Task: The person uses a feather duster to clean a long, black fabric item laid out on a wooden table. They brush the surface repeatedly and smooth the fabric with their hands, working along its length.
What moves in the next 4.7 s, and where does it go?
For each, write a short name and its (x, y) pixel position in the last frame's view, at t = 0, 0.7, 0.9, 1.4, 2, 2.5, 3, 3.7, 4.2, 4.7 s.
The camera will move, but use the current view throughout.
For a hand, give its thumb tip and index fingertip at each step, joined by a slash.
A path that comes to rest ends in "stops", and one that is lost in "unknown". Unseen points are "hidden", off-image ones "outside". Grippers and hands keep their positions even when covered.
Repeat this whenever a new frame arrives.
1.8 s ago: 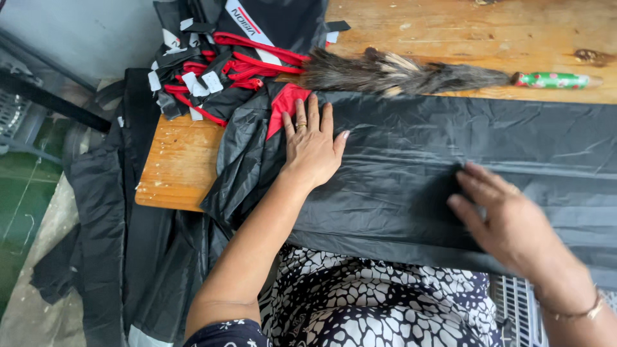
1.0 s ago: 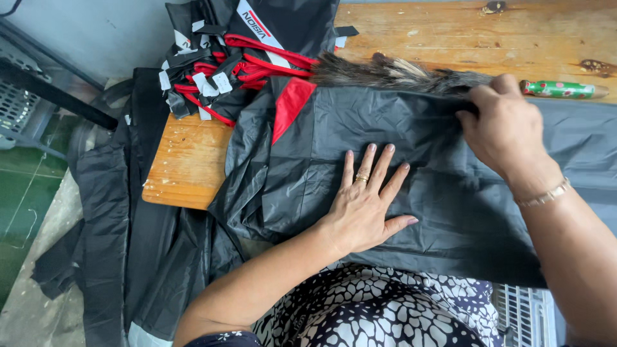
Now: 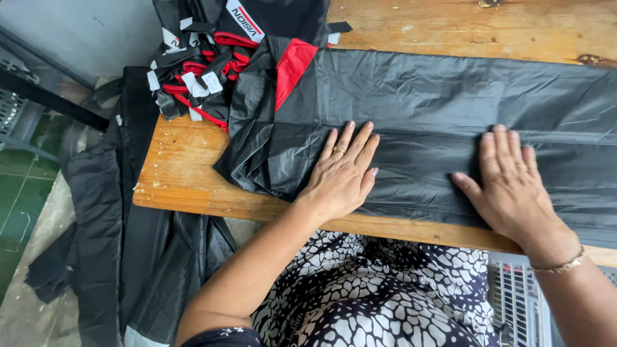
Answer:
long black fabric with red patch: (424, 138) (436, 137) (435, 136) (433, 139) (432, 139) (429, 138) (430, 136) (431, 140) (423, 175) (431, 170)
left hand: (374, 172)/(375, 137) (387, 175)/(348, 138) (432, 186)/(392, 142) (391, 173)/(368, 142) (406, 173)/(389, 143) (418, 168)/(395, 139) (388, 159)/(377, 131) (416, 164)/(397, 134) (418, 212)/(398, 171) (429, 202)/(413, 162)
right hand: (447, 180)/(482, 137) (391, 207)/(416, 160) (395, 210)/(418, 161) (391, 206)/(414, 161) (393, 210)/(414, 164) (392, 211)/(414, 164) (384, 202)/(388, 156) (433, 195)/(450, 153) (480, 208)/(487, 180) (429, 220)/(434, 176)

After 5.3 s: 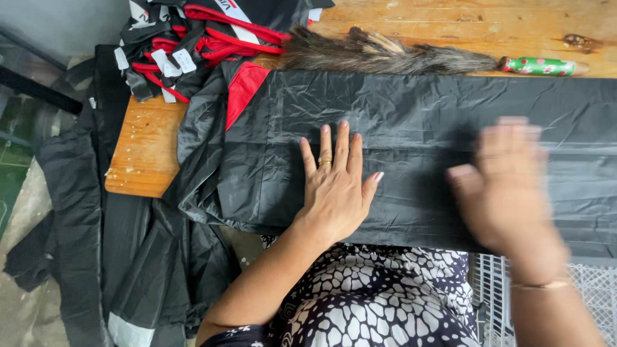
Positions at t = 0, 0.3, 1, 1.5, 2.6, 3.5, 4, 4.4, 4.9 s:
long black fabric with red patch: (405, 159) (400, 158) (388, 161) (386, 161) (373, 190) (384, 168) (398, 179) (408, 176) (401, 190)
feather duster with green handle: (429, 59) (429, 59) (429, 59) (429, 59) (429, 59) (429, 59) (428, 58) (433, 49) (437, 161)
left hand: (380, 177)/(356, 137) (368, 174)/(355, 134) (366, 180)/(354, 136) (367, 176)/(352, 134) (360, 178)/(346, 160) (333, 97)/(311, 83) (331, 93)/(325, 90) (379, 134)/(370, 93) (399, 177)/(388, 147)
right hand: (459, 180)/(493, 136) (422, 180)/(427, 136) (331, 160)/(329, 120) (425, 89)/(434, 71) (460, 148)/(477, 141) (477, 112)/(487, 95) (428, 64)/(424, 25) (425, 53)/(399, 33) (417, 165)/(382, 139)

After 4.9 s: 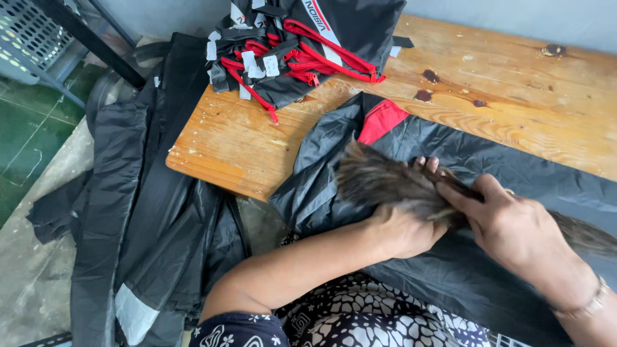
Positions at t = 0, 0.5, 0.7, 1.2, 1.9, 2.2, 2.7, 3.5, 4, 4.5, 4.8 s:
long black fabric with red patch: (458, 231) (463, 231) (460, 226) (463, 227) (462, 233) (463, 230) (462, 230) (455, 221) (459, 219) (460, 214) (454, 217)
feather duster with green handle: (496, 212) (512, 188) (508, 179) (498, 197) (509, 181) (508, 180) (523, 225) (589, 231) (549, 233) (458, 268) (559, 246)
left hand: (459, 219)/(451, 187) (456, 220)/(440, 180) (455, 219)/(439, 178) (455, 218)/(448, 184) (456, 221)/(443, 171) (455, 222)/(441, 174) (450, 220)/(434, 175) (414, 217)/(401, 163) (431, 221)/(399, 161) (407, 231)/(377, 151) (413, 218)/(394, 151)
right hand: (478, 211)/(447, 178) (475, 180)/(455, 150) (471, 180)/(449, 154) (465, 193)/(440, 165) (472, 176)/(454, 151) (469, 178)/(453, 152) (495, 211)/(484, 178) (558, 215)/(552, 193) (517, 220)/(509, 187) (437, 247)/(416, 207) (528, 232)/(522, 207)

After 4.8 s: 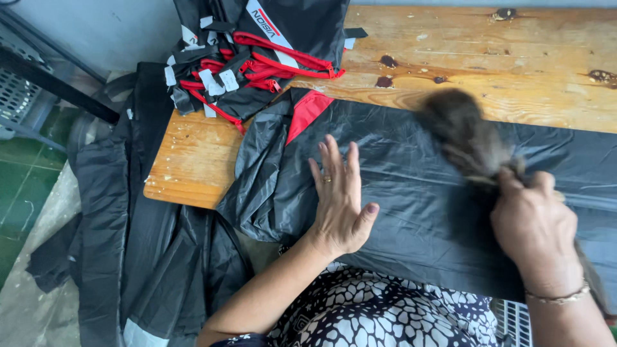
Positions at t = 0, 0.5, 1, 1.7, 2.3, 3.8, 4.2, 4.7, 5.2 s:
long black fabric with red patch: (424, 198) (422, 198) (419, 198) (419, 199) (417, 203) (430, 199) (427, 203) (417, 178) (403, 179)
feather duster with green handle: (530, 207) (475, 198) (449, 166) (421, 172) (425, 170) (511, 200) (478, 145) (452, 127) (465, 161)
left hand: (376, 208)/(351, 144) (389, 200)/(355, 148) (391, 202)/(374, 173) (393, 197)/(378, 172) (398, 199)/(377, 190) (395, 207)/(380, 166) (399, 216)/(393, 175) (382, 206)/(369, 166) (386, 184)/(362, 144)
right hand: (502, 198)/(492, 175) (447, 192)/(428, 164) (410, 166)/(381, 149) (375, 184)/(346, 179) (380, 166)/(358, 163) (479, 191)/(470, 167) (437, 150)/(437, 106) (421, 125)/(420, 102) (394, 131)/(417, 94)

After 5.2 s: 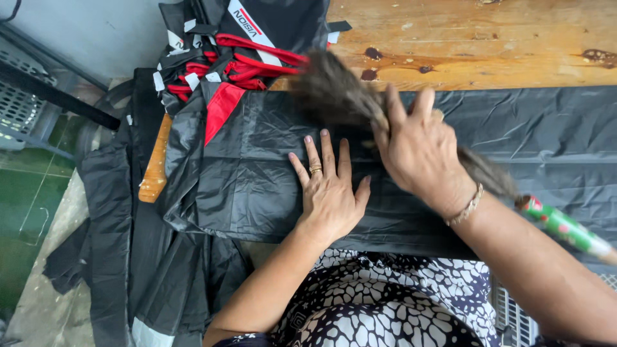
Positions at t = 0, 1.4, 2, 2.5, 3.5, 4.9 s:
long black fabric with red patch: (390, 173) (397, 174) (390, 177) (391, 175) (377, 174) (380, 178)
feather duster with green handle: (443, 154) (481, 185) (474, 185) (476, 180) (448, 68) (459, 68)
left hand: (369, 179)/(344, 141) (365, 182)/(340, 143) (370, 183)/(331, 139) (373, 187)/(342, 145) (375, 192)/(344, 148) (372, 221)/(358, 174)
right hand: (372, 127)/(393, 88) (444, 153)/(457, 142) (419, 153)/(436, 148) (432, 146)/(447, 137) (410, 84)/(397, 46) (397, 157)/(411, 116)

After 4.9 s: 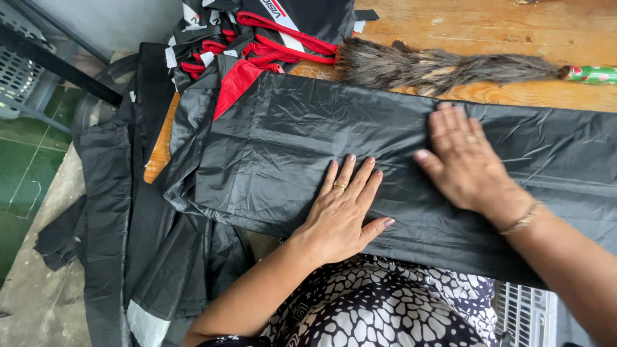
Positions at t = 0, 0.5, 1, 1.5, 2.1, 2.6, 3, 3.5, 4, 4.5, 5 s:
long black fabric with red patch: (400, 178) (408, 177) (417, 178) (421, 177) (424, 176) (423, 177) (427, 180) (422, 180) (435, 183) (433, 179) (425, 177)
left hand: (392, 222)/(379, 173) (404, 123)/(395, 125) (425, 110)/(415, 99) (442, 102)/(422, 99) (439, 96)/(423, 95) (440, 97)/(423, 96) (453, 110)/(428, 102) (434, 103)/(417, 100) (434, 147)/(431, 120) (430, 155)/(431, 117) (430, 155)/(434, 115)
right hand: (418, 158)/(436, 116) (464, 142)/(459, 128) (449, 146)/(449, 128) (469, 134)/(471, 116) (429, 163)/(440, 118) (488, 125)/(500, 103) (448, 128)/(471, 92) (502, 123)/(525, 116) (430, 166)/(445, 128) (538, 148)/(574, 118) (409, 159)/(429, 118)

